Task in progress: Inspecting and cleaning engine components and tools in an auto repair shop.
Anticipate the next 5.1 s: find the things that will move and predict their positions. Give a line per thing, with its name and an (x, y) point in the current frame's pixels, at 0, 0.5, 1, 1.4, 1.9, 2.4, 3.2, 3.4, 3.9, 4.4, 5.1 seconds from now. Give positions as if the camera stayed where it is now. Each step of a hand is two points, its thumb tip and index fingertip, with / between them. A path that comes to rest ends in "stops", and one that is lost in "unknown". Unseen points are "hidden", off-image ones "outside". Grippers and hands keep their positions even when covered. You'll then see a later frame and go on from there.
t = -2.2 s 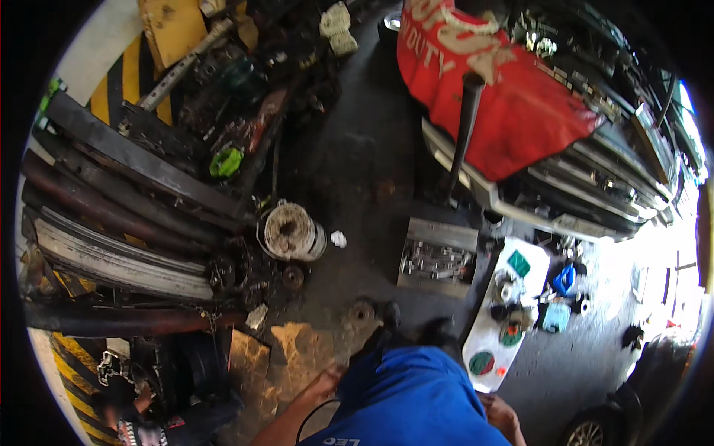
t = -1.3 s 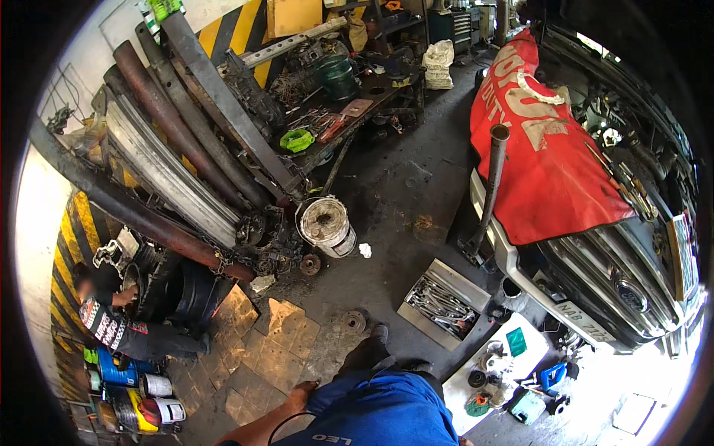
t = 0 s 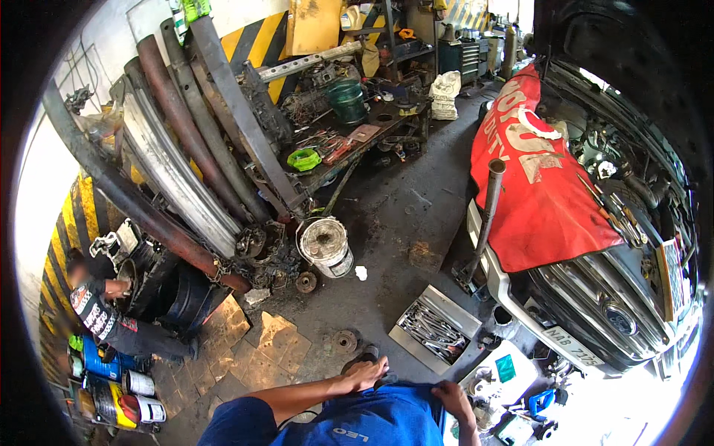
left hand: (385, 371)/(381, 364) (378, 347)/(373, 343) (371, 312)/(372, 314) (364, 263)/(366, 264) (350, 208)/(355, 210) (387, 146)/(386, 148) (441, 92)/(441, 95) (444, 93)/(445, 96) (433, 103)/(434, 106) (435, 78)/(433, 81) (454, 69)/(454, 71)
right hand: (433, 391)/(434, 388) (430, 375)/(432, 373) (421, 346)/(419, 351) (370, 264)/(375, 269) (374, 194)/(378, 201) (426, 149)/(431, 154) (473, 115)/(477, 119) (481, 109)/(484, 112) (475, 90)/(477, 94) (472, 80)/(471, 81) (483, 71)/(484, 74)

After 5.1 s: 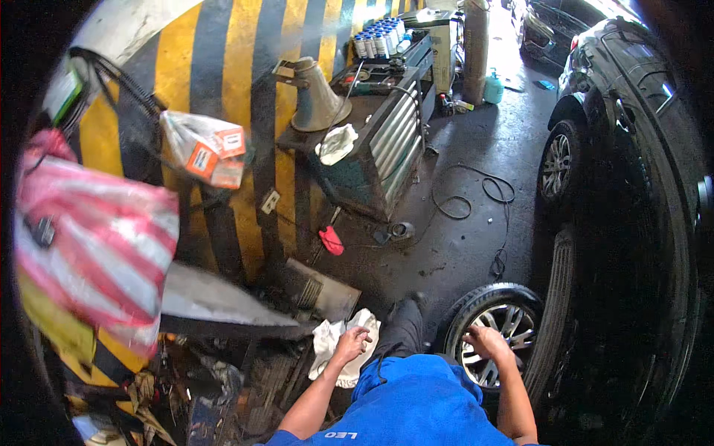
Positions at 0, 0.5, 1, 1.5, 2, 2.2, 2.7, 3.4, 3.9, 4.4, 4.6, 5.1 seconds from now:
teal drawer with work lamp and blue cup: hidden hidden hidden hidden (409, 174) (402, 177) (427, 182) (432, 183) (430, 180) (430, 177) (431, 185) (430, 194)
left hand: (364, 332)/(367, 330) (385, 191)/(387, 193) (376, 109)/(376, 108) (367, 110)/(364, 111) (364, 108)/(357, 111) (360, 105)/(352, 108) (361, 106)/(354, 110) (356, 107)/(348, 111) (358, 108)/(351, 112) (356, 110)/(348, 113) (358, 111)/(351, 114) (366, 115)/(357, 117)
right hand: (463, 337)/(468, 332) (466, 237)/(471, 235) (483, 200)/(489, 203) (467, 164)/(472, 168) (406, 170)/(401, 180) (404, 170)/(398, 178) (441, 180)/(434, 185) (451, 185)/(444, 191) (450, 184)/(447, 190) (447, 171)/(450, 161) (452, 173)/(455, 177) (450, 178)/(451, 191)

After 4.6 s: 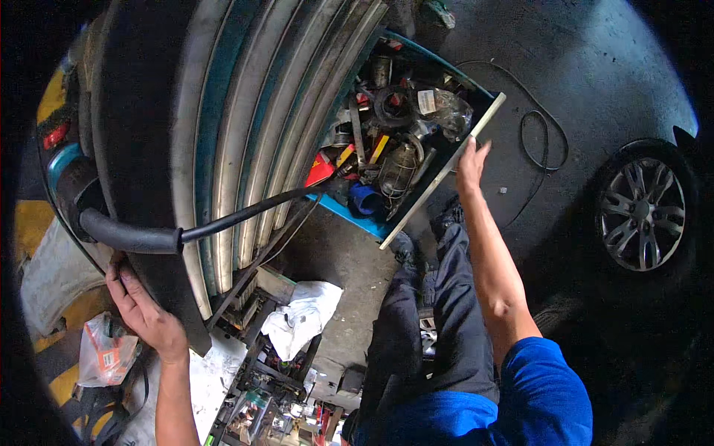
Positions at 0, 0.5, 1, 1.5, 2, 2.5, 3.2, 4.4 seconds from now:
teal drawer with red case and dark parts: hidden hidden (384, 136) (380, 143) (430, 172) (438, 181) hidden hidden
teal drawer with black tray and blue box: hidden hidden hidden hidden hidden hidden (389, 141) (443, 202)
left hand: (123, 275)/(120, 253) (145, 287)/(134, 263) (169, 310)/(170, 282) (165, 295)/(162, 269) (159, 291)/(156, 262) (166, 293)/(160, 263) (165, 290)/(164, 258) (159, 288)/(159, 256)
right hand: (468, 136)/(474, 136) (462, 138)/(457, 147) (411, 102)/(389, 107) (420, 108)/(393, 108) (489, 175)/(463, 178) (500, 188)/(470, 190) (412, 113)/(393, 115) (518, 203)/(490, 195)

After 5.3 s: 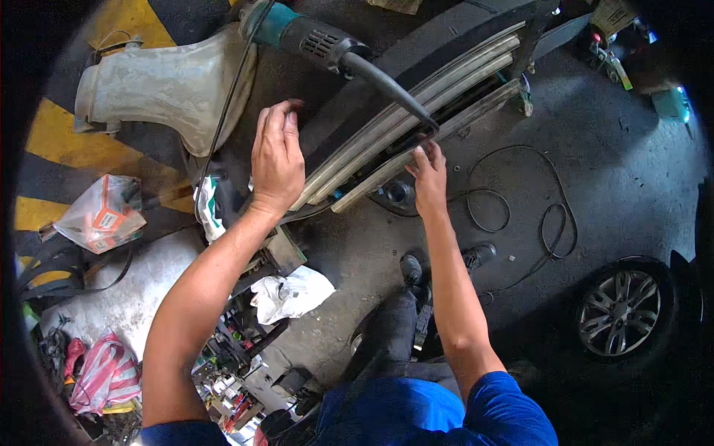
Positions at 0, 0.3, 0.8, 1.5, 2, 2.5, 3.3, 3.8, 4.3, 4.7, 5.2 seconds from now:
teal drawer with blue cases and brown packet: (406, 126) (406, 126) (406, 126) (428, 150) (438, 173) (442, 173) (429, 161) (430, 136) hidden hidden hidden
teal drawer with spring and small packets: (396, 116) (396, 116) (396, 116) (396, 116) (396, 116) (396, 116) (396, 116) (396, 116) (396, 116) (421, 133) (431, 168)
black angle grinder power cord: (431, 136) (425, 153) (423, 188) (438, 179) (438, 179) (438, 179) (427, 188) (422, 156) (436, 202) stops
right hand: (421, 145)/(420, 138) (415, 159)/(407, 158) (395, 155)/(385, 153) (428, 182)/(411, 184) (449, 216)/(427, 219) (439, 203)/(461, 191) (403, 217)/(414, 195) (371, 174)/(397, 144) (432, 135)/(396, 126) (418, 142)/(397, 149) (468, 196)/(441, 196)

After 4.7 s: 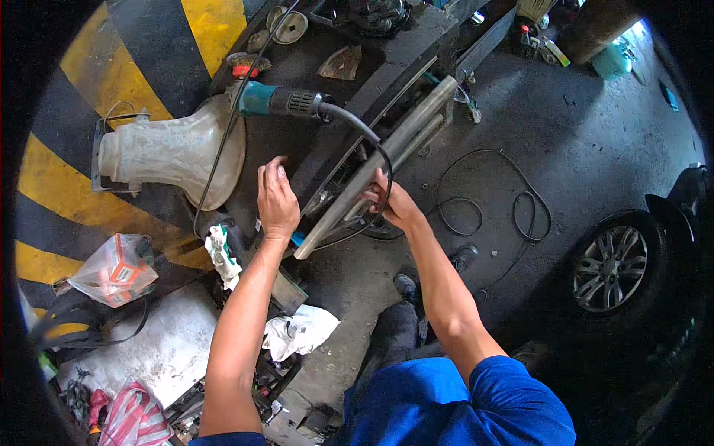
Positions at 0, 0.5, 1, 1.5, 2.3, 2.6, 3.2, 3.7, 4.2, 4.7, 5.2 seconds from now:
small white squeeze tube: hidden (413, 130) (413, 130) (413, 126) (451, 183) (429, 157) (413, 143) (478, 187) (349, 245) (290, 344) (280, 389)
teal drawer with spring and small packets: (376, 163) (390, 188) (396, 188) (393, 187) (390, 191) (378, 171) (355, 183) hidden hidden hidden hidden
small dark metal part: hidden hidden hidden hidden hidden hidden hidden hidden (330, 432) (314, 444) (313, 435)
left hand: (280, 167)/(281, 159) (281, 163)/(282, 153) (282, 164)/(282, 153) (283, 164)/(284, 154) (293, 165)/(290, 153) (302, 170)/(298, 155) (354, 283)/(356, 277) (373, 368)/(374, 364) (331, 437)/(329, 425) outside/(314, 440) (312, 437)/(313, 433)
right hand: (379, 170)/(364, 179) (428, 204)/(407, 209) (431, 207)/(409, 210) (418, 139)/(427, 125) (444, 182)/(438, 182) (424, 154)/(411, 159) (410, 135)/(391, 143) (486, 207)/(487, 197) (347, 261)/(355, 253) (288, 358)/(291, 349) (279, 398)/(281, 391)

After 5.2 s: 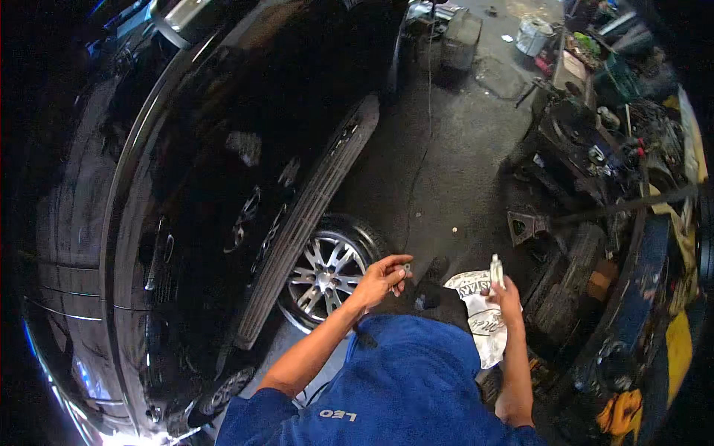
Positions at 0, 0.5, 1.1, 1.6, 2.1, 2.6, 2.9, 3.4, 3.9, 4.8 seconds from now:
small white squeeze tube: (496, 274) (502, 200) (499, 196) (489, 218) (487, 215) (488, 213) (471, 180) (502, 92) (485, 37) outside
small dark metal part: (407, 269) (416, 187) (394, 154) (355, 152) (350, 149) (352, 141) (399, 144) (463, 58) (447, 35) outside
left hand: (405, 271)/(411, 261) (418, 184)/(420, 181) (399, 152)/(400, 158) (357, 146)/(355, 150) (353, 142)/(348, 146) (355, 137)/(351, 140) (396, 137)/(396, 141) (468, 54)/(466, 59) (451, 32)/(452, 38) outside
right hand: (494, 281)/(494, 275) (504, 204)/(503, 199) (502, 196)/(504, 198) (496, 220)/(497, 212) (494, 216)/(495, 209) (494, 215)/(496, 209) (471, 178)/(472, 188) (504, 91)/(497, 95) (484, 36)/(480, 37) outside

